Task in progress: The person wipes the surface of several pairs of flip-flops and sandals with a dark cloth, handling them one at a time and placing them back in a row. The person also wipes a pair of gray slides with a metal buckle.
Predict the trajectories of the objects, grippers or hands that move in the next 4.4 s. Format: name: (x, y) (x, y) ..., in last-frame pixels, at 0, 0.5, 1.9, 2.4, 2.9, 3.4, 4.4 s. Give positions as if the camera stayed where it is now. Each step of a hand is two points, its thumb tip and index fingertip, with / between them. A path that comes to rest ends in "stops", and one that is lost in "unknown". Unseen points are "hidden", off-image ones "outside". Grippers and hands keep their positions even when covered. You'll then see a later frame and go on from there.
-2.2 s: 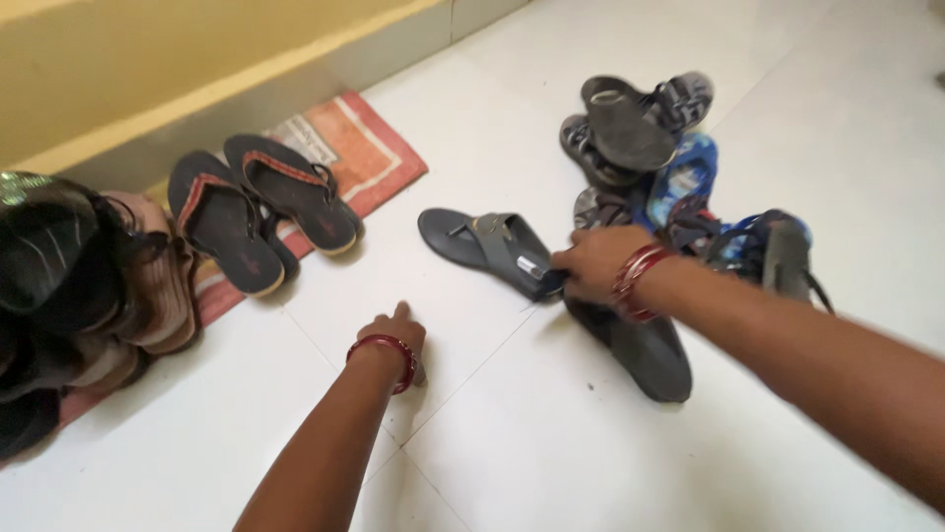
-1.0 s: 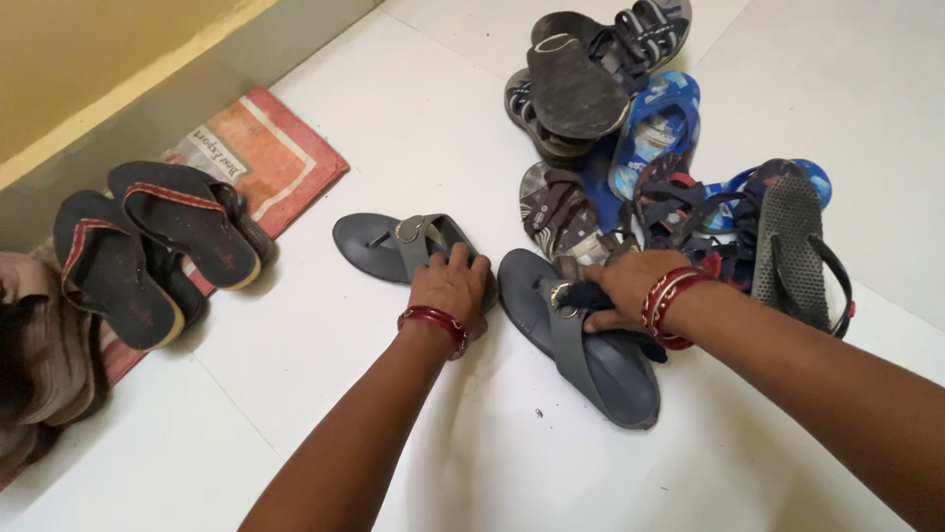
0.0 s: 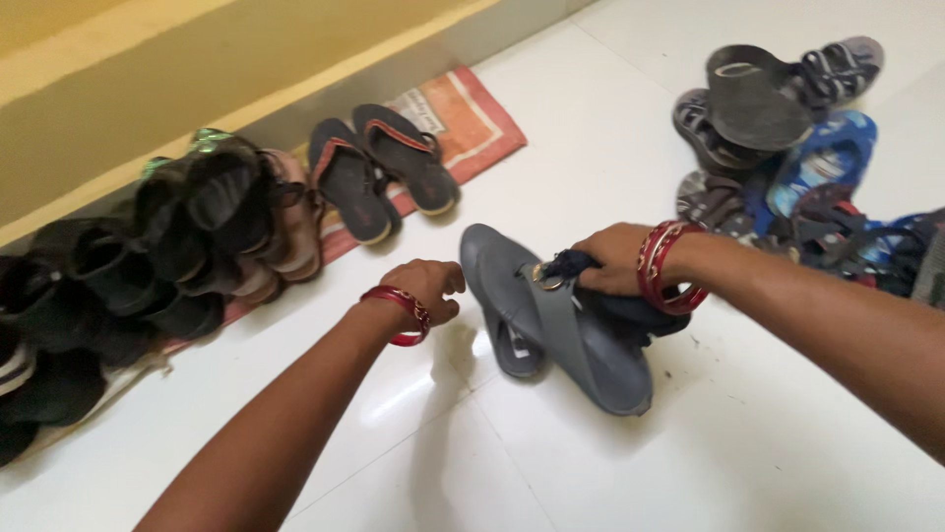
gray buckle sandal with white label: (508, 328) (508, 328) (508, 328) (444, 279) (498, 274) (489, 272) (489, 272)
gray buckle sandal: (561, 322) (494, 324) (469, 332) (380, 333) (407, 339) stops
dark cloth: (620, 300) (549, 286) (506, 272) (450, 305) (507, 250) (400, 306) (426, 312)
left hand: (450, 311)/(458, 291) (376, 311)/(390, 283) (459, 317)/(424, 269) (387, 322)/(369, 292) (408, 326)/(393, 302) (406, 333)/(382, 294) (380, 320)/(386, 299)
right hand: (583, 280)/(577, 274) (489, 274)/(510, 251) (486, 246)/(503, 250) (449, 332)/(453, 293) (504, 245)/(513, 234) (407, 321)/(403, 306) (406, 350)/(409, 335)

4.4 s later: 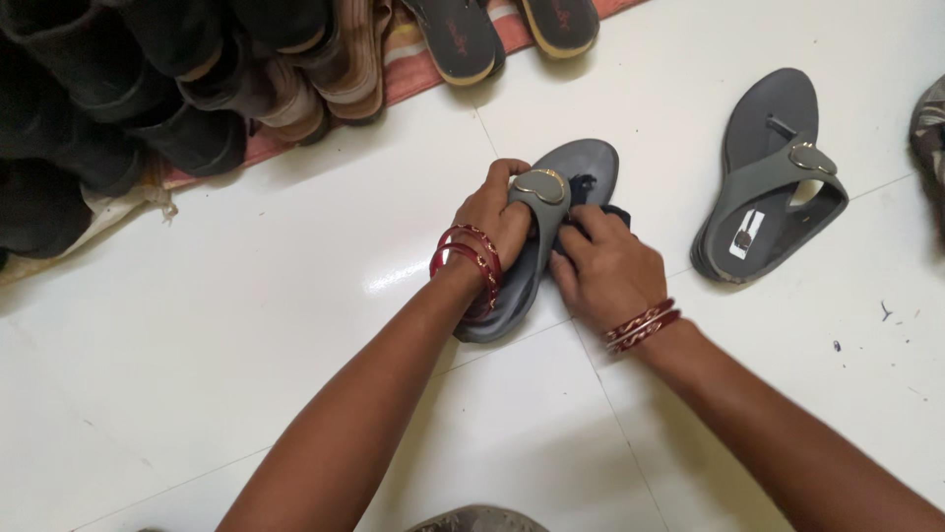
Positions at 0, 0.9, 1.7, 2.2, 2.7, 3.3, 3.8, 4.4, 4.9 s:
gray buckle sandal: (532, 239) (531, 239) (536, 237) (538, 237) (553, 253) (552, 226) (566, 227) (564, 233) (553, 242)
dark cloth: (596, 214) (720, 269) (621, 264) (606, 273) (638, 249) (604, 258) (579, 265) (569, 320) (654, 231)
left hand: (516, 207)/(522, 173) (525, 220)/(518, 183) (527, 224)/(521, 185) (527, 222)/(522, 185) (567, 232)/(554, 216) (569, 211)/(567, 195) (587, 208)/(552, 183) (580, 204)/(554, 187) (554, 220)/(541, 183)
right hand: (552, 262)/(560, 241) (683, 264)/(703, 254) (630, 241)/(634, 235) (587, 307)/(601, 259) (631, 264)/(638, 233) (562, 276)/(558, 269) (580, 320)/(572, 295) (586, 366)/(569, 323) (652, 245)/(651, 215)

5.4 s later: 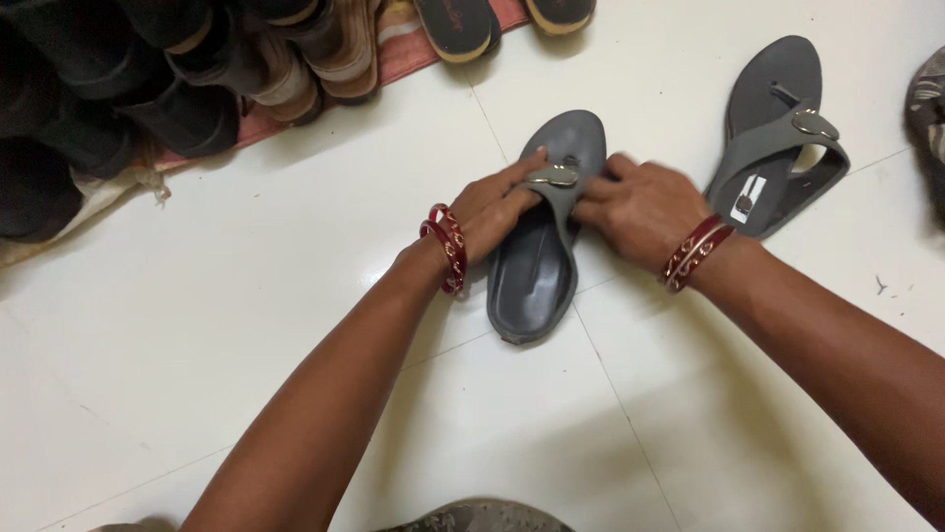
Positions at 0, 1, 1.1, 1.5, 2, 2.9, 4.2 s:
gray buckle sandal: (545, 226) (559, 237) (554, 237) (561, 233) (543, 249) (499, 240) (539, 252)
dark cloth: (647, 215) (596, 224) (547, 270) (574, 290) (609, 315) (556, 238) (556, 216)
left hand: (536, 193)/(543, 151) (547, 223)/(536, 166) (552, 225)/(536, 166) (560, 235)/(529, 164) (515, 246)/(538, 192) (486, 223)/(501, 201) (514, 217)/(502, 207)
right hand: (599, 221)/(579, 212) (626, 255)/(603, 223) (590, 298)/(562, 266) (567, 266)/(564, 252) (633, 327)/(593, 299) (571, 268)/(547, 239) (561, 243)/(562, 214)

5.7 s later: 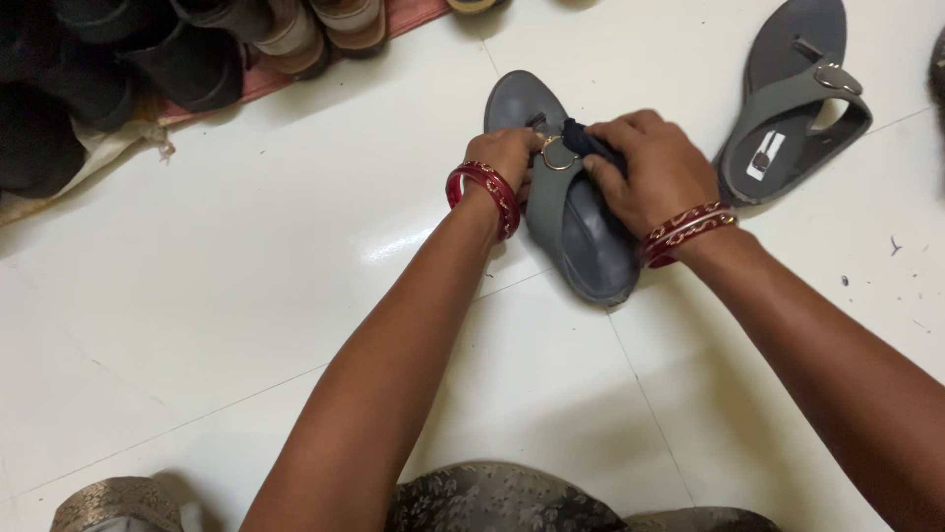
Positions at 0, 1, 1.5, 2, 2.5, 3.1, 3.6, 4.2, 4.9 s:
gray buckle sandal with white label: (790, 100) (790, 100) (790, 100) (790, 100) (858, 81) (731, 110) (716, 138) (703, 144) (686, 154)
gray buckle sandal: (565, 189) (556, 172) (571, 171) (584, 163) (552, 142) (563, 142) (563, 152) (556, 157) (519, 144)
dark cloth: (591, 145) (693, 193) (557, 102) (620, 63) (732, 86) (673, 162) (653, 161) (651, 166) (750, 39)
left hand: (541, 135)/(543, 140) (605, 176)/(554, 98) (594, 248)/(601, 174) (602, 243)/(614, 167) (593, 208)/(576, 126) (603, 200)/(586, 122) (596, 212)/(586, 133) (596, 227)/(580, 147) (652, 201)/(648, 144)
right hand: (589, 160)/(592, 134) (690, 173)/(691, 154) (578, 122)/(561, 97) (636, 86)/(613, 62) (738, 100)/(737, 70) (652, 196)/(683, 145) (644, 201)/(662, 174) (639, 212)/(657, 183) (743, 58)/(753, 21)

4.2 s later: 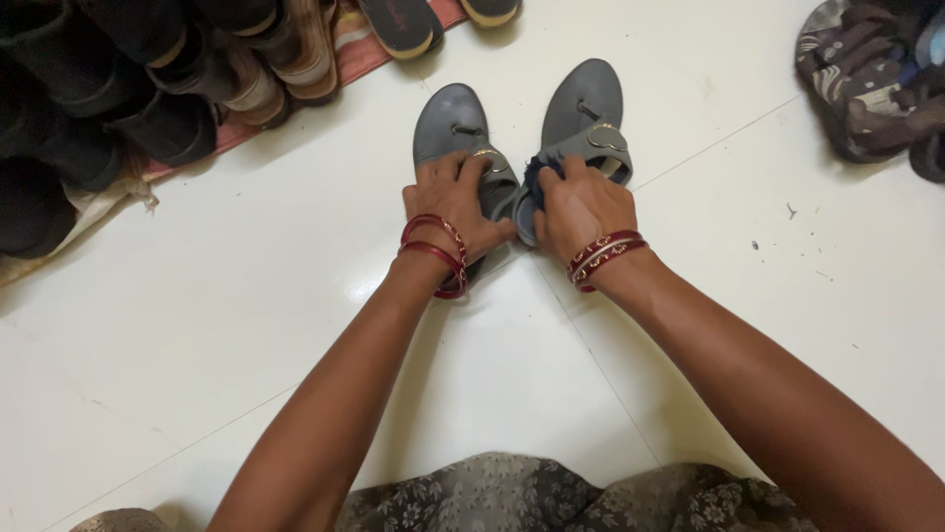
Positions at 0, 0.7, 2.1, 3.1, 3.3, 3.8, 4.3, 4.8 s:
gray buckle sandal with white label: (579, 151) (569, 159) (576, 159) (547, 130) stops
gray buckle sandal: (461, 177) (415, 164) stops
dark cloth: (542, 174) (601, 62) (632, 113) (531, 162) (537, 179) (534, 162) (565, 139) (593, 229)
left hand: (507, 233)/(484, 167) (548, 204)/(539, 156) (525, 156)/(521, 153) (497, 156)/(497, 120) (495, 162)/(497, 119) (493, 168)/(505, 129) (486, 175)/(503, 130) (487, 176)/(501, 131)
right hand: (539, 215)/(551, 188) (598, 77)/(601, 47) (629, 153)/(622, 121) (554, 196)/(525, 160) (553, 227)/(524, 203) (558, 188)/(530, 166) (581, 167)/(560, 131) (616, 234)/(577, 225)

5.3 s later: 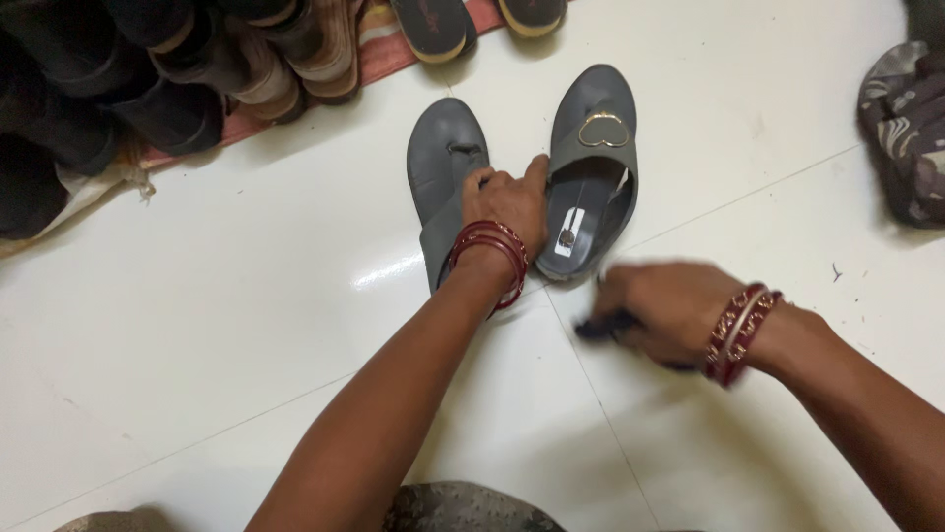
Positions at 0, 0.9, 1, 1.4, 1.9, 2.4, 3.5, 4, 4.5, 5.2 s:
gray buckle sandal with white label: (589, 173) (591, 172) (593, 173) (593, 189) (586, 186) (591, 180) (570, 217) stops
dark cloth: (608, 325) (570, 198) (580, 207) (605, 177) (591, 174) (579, 171) (576, 198) (624, 160) (631, 219) (629, 174)
left hand: (523, 203)/(539, 162) (532, 199)/(539, 155) (537, 194)/(537, 156) (571, 211)/(549, 200) (557, 208)/(544, 192) (562, 210)/(541, 201) (536, 190)/(552, 155) (528, 196)/(546, 163) (525, 199)/(543, 162) (526, 205)/(547, 172)
right hand: (632, 328)/(596, 315) (586, 226)/(578, 203) (581, 257)/(565, 224) (621, 195)/(608, 153) (611, 200)/(586, 172) (584, 203)/(572, 180) (592, 228)/(572, 186) (635, 180)/(620, 150) (646, 256)/(610, 229) (646, 205)/(612, 175)

